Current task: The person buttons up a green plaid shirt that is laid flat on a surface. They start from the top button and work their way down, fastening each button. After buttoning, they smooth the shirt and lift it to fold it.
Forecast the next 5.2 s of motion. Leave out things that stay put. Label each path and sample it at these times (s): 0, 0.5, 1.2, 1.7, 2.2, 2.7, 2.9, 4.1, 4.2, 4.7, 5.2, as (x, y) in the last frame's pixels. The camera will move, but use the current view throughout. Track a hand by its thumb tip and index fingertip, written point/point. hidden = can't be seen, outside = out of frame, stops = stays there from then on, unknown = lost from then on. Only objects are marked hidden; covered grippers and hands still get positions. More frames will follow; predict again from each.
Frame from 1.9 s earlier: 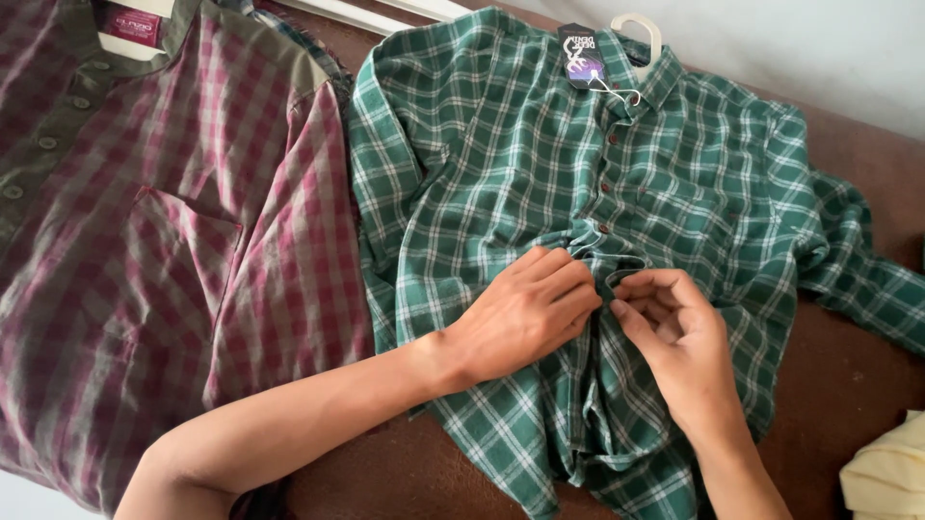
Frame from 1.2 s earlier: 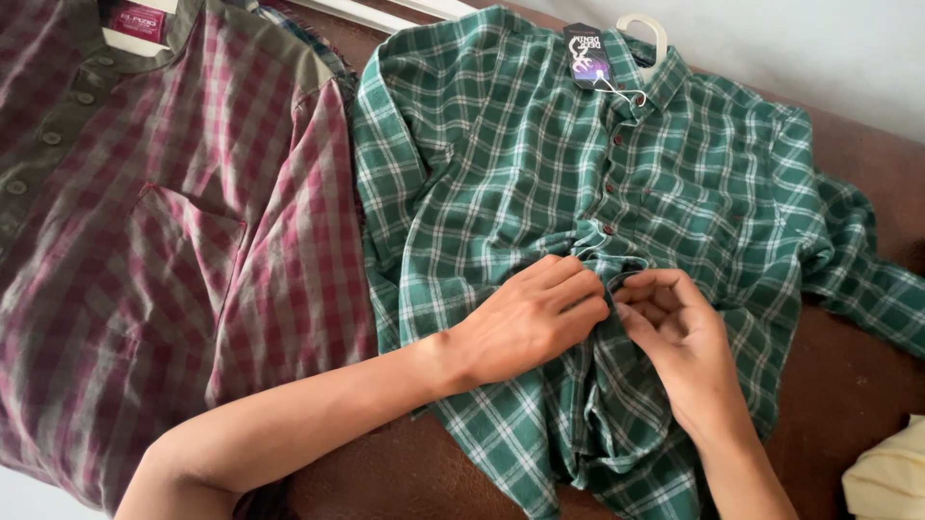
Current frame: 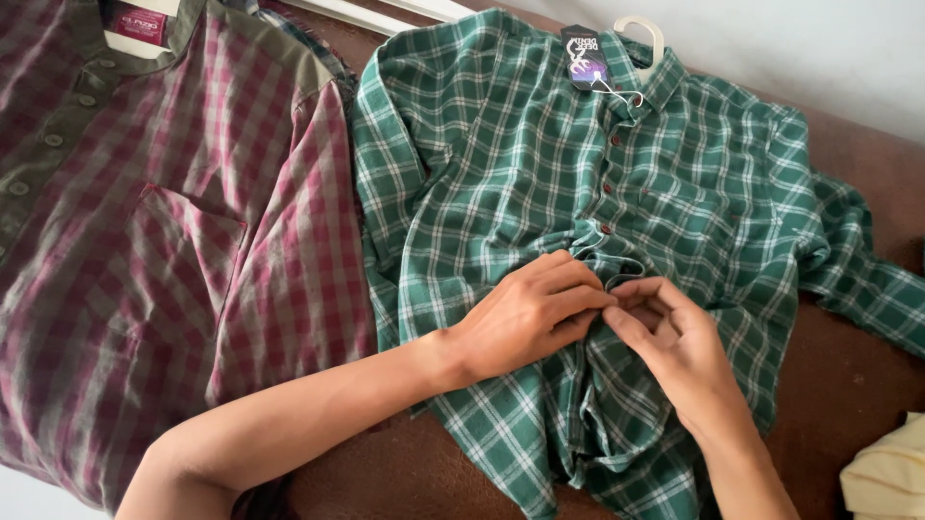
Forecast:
left hand: (600, 310)/(614, 300) (607, 309)/(593, 298) (593, 307)/(595, 301) (592, 302)/(594, 302) (592, 309)/(592, 302) (590, 306)/(588, 307) (584, 306)/(591, 297) (590, 305)/(580, 307) (589, 306)/(577, 307) (590, 316)/(581, 315) (590, 318)/(591, 312)
right hand: (610, 312)/(611, 298) (610, 315)/(606, 306) (614, 310)/(611, 305) (608, 314)/(606, 299) (607, 313)/(607, 305) (612, 320)/(605, 311) (604, 320)/(603, 308) (596, 314)/(602, 313) (599, 313)/(605, 315) (598, 326)/(600, 323) (610, 319)/(597, 323)

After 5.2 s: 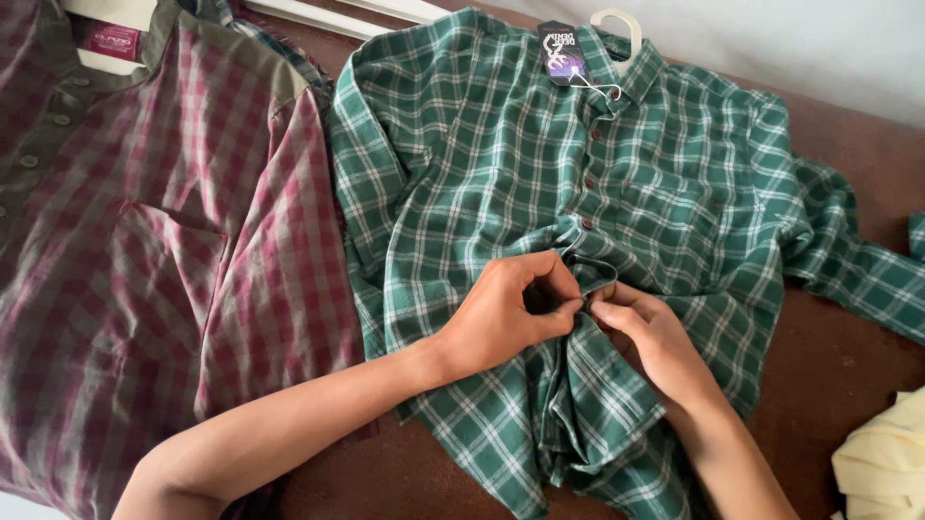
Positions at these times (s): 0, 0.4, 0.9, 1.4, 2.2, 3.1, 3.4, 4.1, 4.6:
green plaid shirt on a white hanger: (577, 257) (579, 268) (596, 293) (608, 312) (582, 289) stops
left hand: (574, 306)/(575, 300) (566, 329)/(565, 319) outside/(514, 492) unknown
right hand: (596, 308)/(584, 312) (572, 326)/(575, 319) (589, 432)/(583, 385) outside/(604, 504) (632, 181)/(650, 140) (642, 118)/(641, 96) (643, 122)/(643, 89) (637, 125)/(634, 91) (637, 126)/(660, 86)

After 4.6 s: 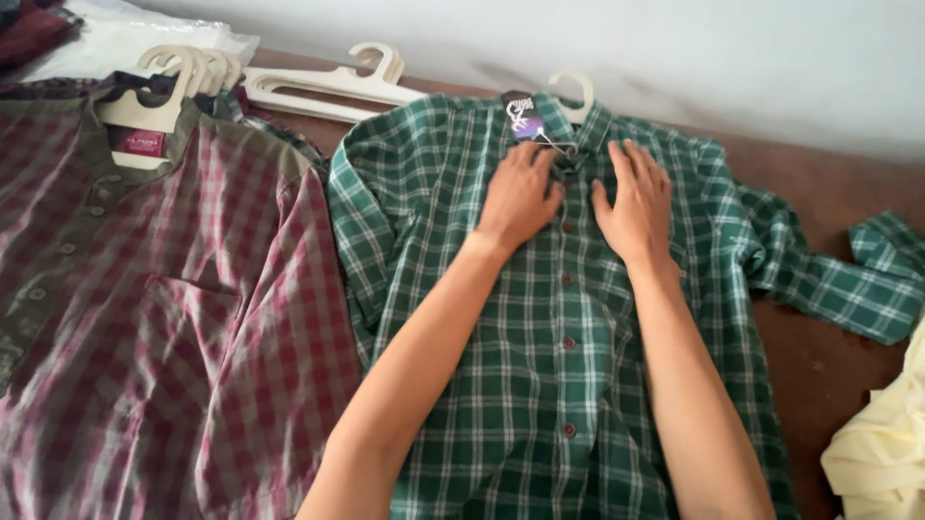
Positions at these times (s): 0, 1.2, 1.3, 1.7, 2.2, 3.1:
green plaid shirt on a white hanger: (569, 335) (566, 322) (564, 324) (563, 323) (554, 307) (550, 304)
left hand: (555, 185)/(553, 153) (534, 168)/(525, 144) (533, 170)/(523, 146) (535, 172)/(526, 150) (528, 167)/(520, 146) (523, 161)/(515, 145)
right hand: (596, 185)/(610, 150) (604, 139)/(622, 112) (608, 141)/(624, 112) (613, 137)/(622, 112) (624, 121)/(640, 96) (627, 99)/(649, 84)

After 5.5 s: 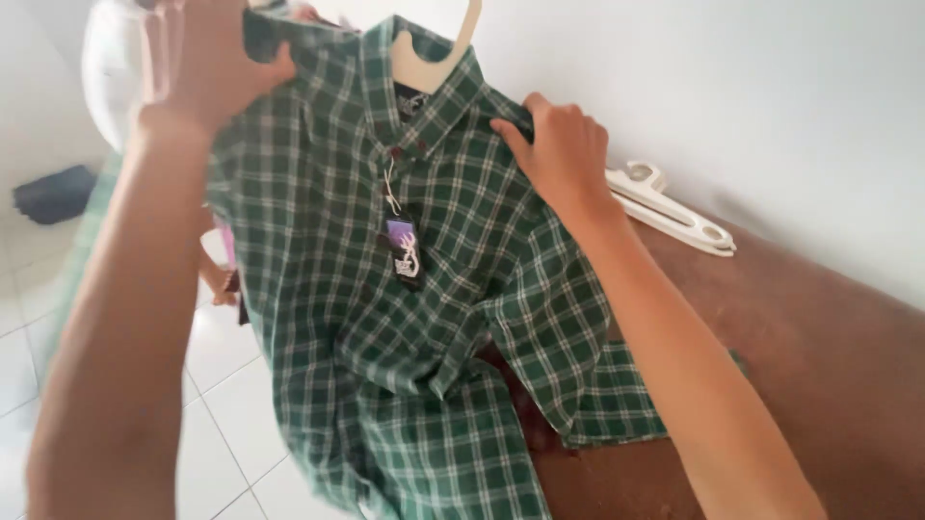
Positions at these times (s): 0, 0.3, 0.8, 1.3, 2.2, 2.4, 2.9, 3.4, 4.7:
green plaid shirt on a white hanger: (405, 318) (405, 306) (373, 299) (367, 270) (355, 264) (355, 259) (361, 256) stops
right hand: (493, 119)/(533, 134) (501, 133)/(524, 120) (507, 142)/(530, 138) (522, 180)/(542, 183) (525, 180)/(541, 181) (534, 182)/(544, 169) (528, 196)/(534, 163) (520, 201)/(522, 177) (528, 219)/(522, 197)

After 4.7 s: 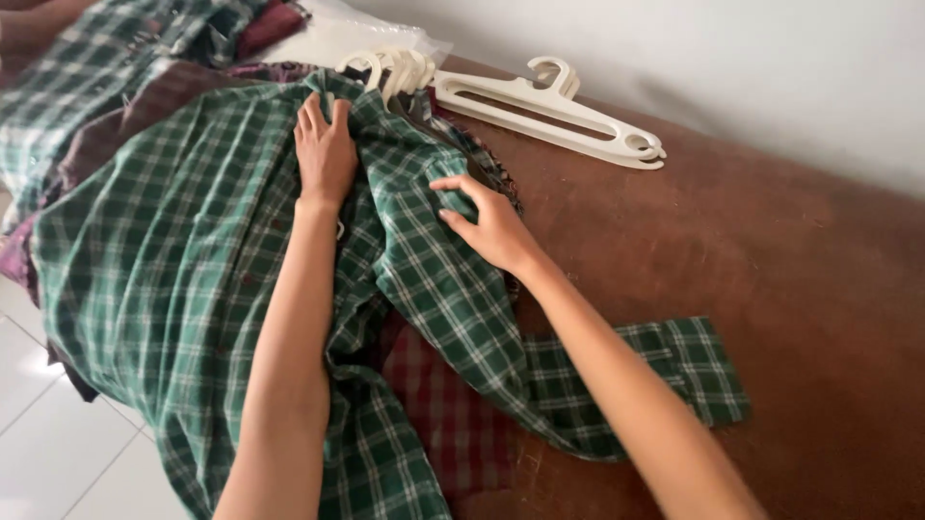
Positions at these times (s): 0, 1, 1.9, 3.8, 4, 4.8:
green plaid shirt on a white hanger: (264, 282) (265, 293) (265, 307) (255, 312) (255, 320) (280, 293)
left hand: (339, 133)/(342, 108) (339, 134)/(343, 114) (407, 459)/(441, 372) unknown
right hand: (440, 215)/(430, 191) outside/(517, 503) (415, 234)/(413, 203) (427, 217)/(415, 199) (389, 246)/(379, 223) (348, 356)/(355, 315)

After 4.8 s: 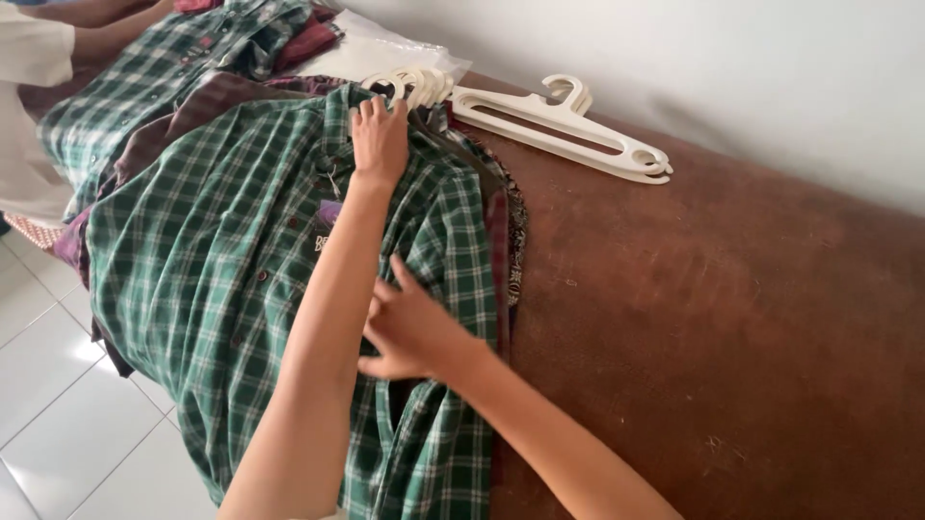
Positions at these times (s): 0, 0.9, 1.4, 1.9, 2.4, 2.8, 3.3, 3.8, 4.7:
green plaid shirt on a white hanger: (286, 296) (284, 289) (300, 292) (296, 302) (299, 299) (302, 297) (298, 300) (262, 296) (293, 292)
left hand: (401, 124)/(395, 112) (400, 115)/(390, 111) (425, 102)/(421, 91) (254, 162)/(224, 146) (133, 233)/(108, 228) (111, 149)/(42, 107) (164, 289)/(164, 309) (12, 218)/(4, 232) (183, 225)/(169, 206)
right hand: (344, 365)/(355, 322) (389, 392)/(380, 348) (388, 391)/(380, 345) (385, 393)/(368, 344) (384, 395)/(370, 345) (387, 397)/(372, 348) (387, 396)/(373, 345) (388, 394)/(371, 344) (362, 454)/(338, 426)

